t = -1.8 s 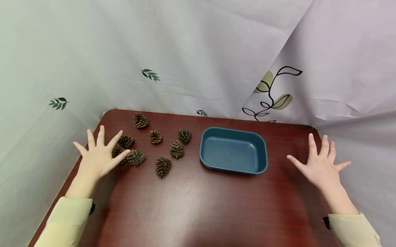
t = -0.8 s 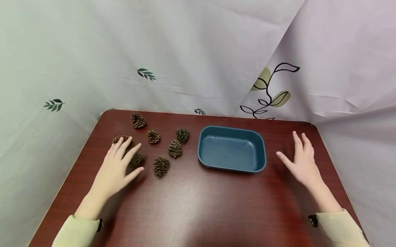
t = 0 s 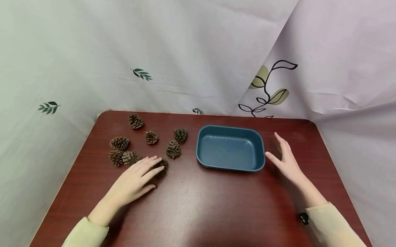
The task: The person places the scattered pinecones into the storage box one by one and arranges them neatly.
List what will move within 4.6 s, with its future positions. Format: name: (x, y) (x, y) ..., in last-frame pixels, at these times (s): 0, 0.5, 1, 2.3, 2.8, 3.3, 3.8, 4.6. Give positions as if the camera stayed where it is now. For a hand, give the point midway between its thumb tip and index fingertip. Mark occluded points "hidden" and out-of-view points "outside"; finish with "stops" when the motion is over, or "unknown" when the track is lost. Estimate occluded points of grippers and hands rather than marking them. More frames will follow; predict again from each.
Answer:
brown pinecone: (160, 168) (160, 168) hidden (166, 160) (176, 155) (189, 149) (204, 148) (209, 153)
left hand: (155, 178) (162, 180) (160, 176) (164, 161) (175, 155) (190, 150) (205, 150) (211, 156)
right hand: (270, 143) (263, 145) (258, 146) stops

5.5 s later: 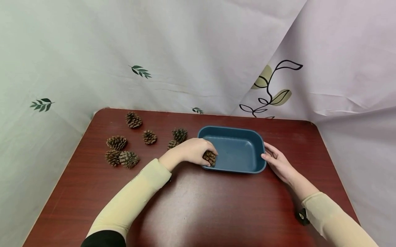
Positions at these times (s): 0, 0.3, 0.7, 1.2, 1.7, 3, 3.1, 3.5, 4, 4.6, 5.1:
left hand: (212, 162) (213, 161) (210, 154) (192, 143) (173, 140) (165, 144) (165, 145) (166, 146) (167, 147) (166, 147) (168, 143)

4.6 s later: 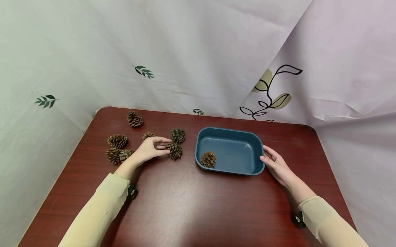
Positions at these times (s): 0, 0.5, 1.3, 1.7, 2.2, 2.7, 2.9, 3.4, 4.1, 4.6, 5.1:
brown pinecone: (174, 151) (176, 145) (199, 143) (213, 145) (224, 153) (223, 158) (225, 158) (225, 160) (220, 160) stops
left hand: (166, 147) (168, 143) (195, 140) (210, 144) (223, 152) (224, 157) (225, 158) (226, 160) (221, 161) stops

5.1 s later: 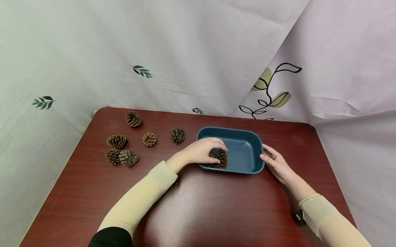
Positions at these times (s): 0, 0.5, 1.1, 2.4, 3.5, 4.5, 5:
left hand: (222, 158) (213, 150) (192, 141) (171, 133) (172, 134) (173, 133) (178, 130)

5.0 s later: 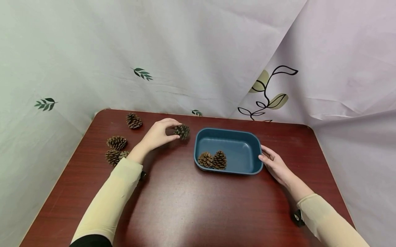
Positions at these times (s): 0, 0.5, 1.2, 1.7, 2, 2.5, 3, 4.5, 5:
dark pinecone: (182, 131) (196, 132) (217, 138) (230, 144) (232, 149) (235, 156) (235, 159) stops
left hand: (177, 131) (190, 131) (212, 138) (228, 146) (231, 151) (235, 157) (234, 160) (237, 164) (237, 163)

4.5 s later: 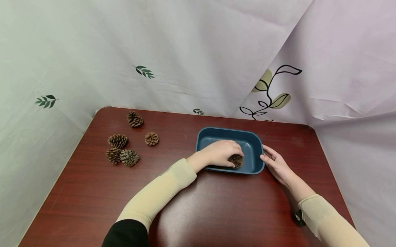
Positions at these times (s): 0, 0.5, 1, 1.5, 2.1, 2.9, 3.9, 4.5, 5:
left hand: (238, 163) (239, 163) (236, 159) (222, 150) (193, 140) (157, 136) (147, 137) stops

